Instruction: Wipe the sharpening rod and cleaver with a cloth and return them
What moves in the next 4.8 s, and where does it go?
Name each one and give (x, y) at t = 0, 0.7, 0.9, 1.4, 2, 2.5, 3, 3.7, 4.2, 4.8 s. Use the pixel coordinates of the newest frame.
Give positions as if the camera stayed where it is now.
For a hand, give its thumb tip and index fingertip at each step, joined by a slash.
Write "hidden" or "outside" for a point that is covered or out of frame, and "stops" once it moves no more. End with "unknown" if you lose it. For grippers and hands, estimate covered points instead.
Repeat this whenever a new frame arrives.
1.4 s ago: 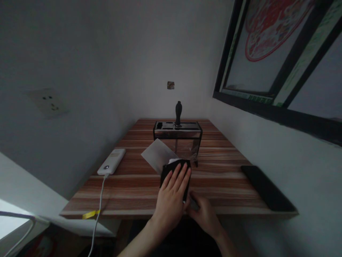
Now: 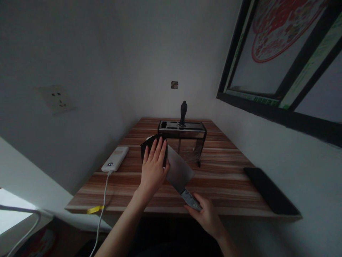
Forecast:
steel cleaver with patterned handle: (176, 171) (172, 159) (173, 165) (172, 162) (183, 170) (175, 170) (176, 169) (172, 161) (172, 162) (180, 171)
black cloth with white edge: (154, 150) (180, 175) (186, 184) (182, 180) (169, 163) (162, 157) (155, 150) (182, 178) (183, 179) (166, 163)
left hand: (165, 159)/(167, 141) (191, 191)/(196, 171) (193, 201)/(203, 182) (190, 195)/(198, 176) (179, 174)/(182, 156) unknown
right hand: (185, 205)/(186, 203) (188, 204)/(186, 201) (190, 202)/(186, 196) (187, 202)/(185, 199) (186, 205)/(186, 200) (185, 205)/(187, 204) stops

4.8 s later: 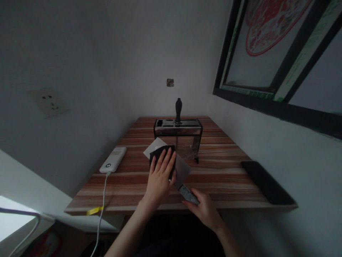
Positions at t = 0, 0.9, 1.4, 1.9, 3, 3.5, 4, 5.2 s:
steel cleaver with patterned handle: (178, 168) (175, 167) (174, 166) (173, 166) (173, 167) (171, 167) (168, 158) (174, 168)
black cloth with white edge: (163, 161) (154, 151) (153, 151) (149, 147) (151, 151) (134, 138) (179, 175) (159, 152)
left hand: (173, 170)/(176, 154) (165, 159)/(166, 143) (163, 158)/(166, 143) (151, 146)/(158, 136) (153, 165)/(163, 145) (133, 146)/(135, 132) (176, 189)/(191, 174) (167, 161)/(170, 146)

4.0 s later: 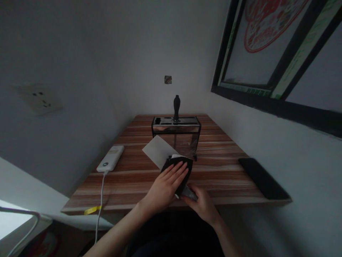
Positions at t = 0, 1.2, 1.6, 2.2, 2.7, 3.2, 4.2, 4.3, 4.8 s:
steel cleaver with patterned handle: (167, 156) (173, 166) (172, 164) (172, 165) (166, 158) (165, 157) (172, 163) stops
black cloth with white edge: (177, 173) (157, 151) (155, 147) (154, 149) (179, 175) (177, 172) (148, 147) (148, 147) (151, 151)
left hand: (175, 187)/(189, 172) (166, 159)/(169, 144) (164, 155)/(165, 141) (165, 158)/(165, 143) (186, 189)/(191, 169) (184, 186)/(188, 167) (159, 154)/(157, 138) (160, 155)/(158, 139) (160, 159)/(161, 144)
right hand: (182, 196)/(181, 192) (182, 197)/(186, 199) (182, 197)/(186, 198) (182, 198)/(186, 199) (184, 198)/(183, 195) (183, 197)/(184, 197) (182, 198)/(187, 199) (182, 198)/(187, 200) (183, 198)/(184, 196)

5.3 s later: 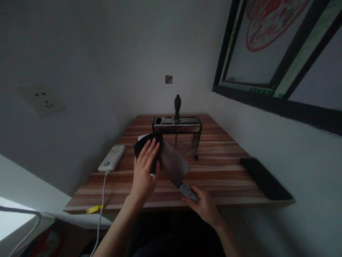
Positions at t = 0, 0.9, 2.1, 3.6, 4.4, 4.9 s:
black cloth with white edge: (148, 150) (184, 179) (151, 147) (181, 174) (157, 139) (148, 138)
left hand: (157, 161)/(161, 144) (186, 193)/(194, 173) (159, 157)/(159, 140) (180, 186)/(189, 168) (163, 149)/(165, 132) (156, 147)/(155, 129)

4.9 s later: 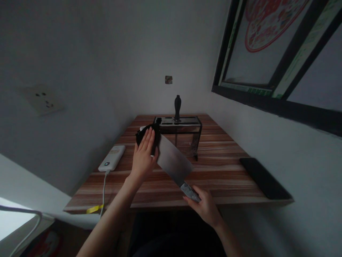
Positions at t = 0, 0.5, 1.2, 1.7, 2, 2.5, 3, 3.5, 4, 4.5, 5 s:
steel cleaver with patterned handle: (174, 161) (182, 166) (170, 159) (170, 159) (169, 158) (174, 164) (173, 164) (175, 162) (191, 156) (220, 143) (231, 114)
black cloth with white edge: (148, 138) (171, 157) (186, 177) (186, 177) (184, 175) (160, 150) (134, 138) (132, 147) (161, 164) (179, 179) (177, 182)
left hand: (155, 147)/(155, 130) (175, 169)/(178, 151) (186, 190)/(195, 173) (186, 191)/(193, 173) (184, 188)/(191, 170) (165, 160)/(168, 144) (141, 147)/(140, 130) (136, 154)/(138, 140) (161, 174)/(167, 160) (188, 204)/(189, 175) (180, 180)/(184, 164)
right hand: (184, 197)/(188, 198) (184, 196)/(185, 195) (186, 198)/(185, 195) (186, 196)/(184, 192) (185, 196)/(184, 193) (184, 197)/(188, 199) (184, 197)/(187, 197) (185, 195)/(186, 195) (202, 194)/(196, 189) (218, 173)/(215, 178) (230, 146)/(228, 152)

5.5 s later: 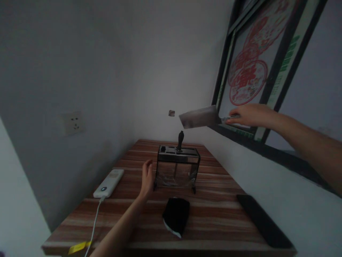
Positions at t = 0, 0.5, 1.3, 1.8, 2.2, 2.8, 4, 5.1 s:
steel cleaver with patterned handle: (205, 117) (200, 123) (196, 128) (194, 132) (189, 141) (186, 158) (184, 162) (188, 160)
right hand: (224, 118)/(238, 119) (207, 103)/(217, 104) (202, 111)/(209, 110) (196, 114)/(204, 113) (187, 128)/(192, 126) (192, 142)/(191, 138) (192, 148)/(189, 144) (211, 159)/(207, 151)

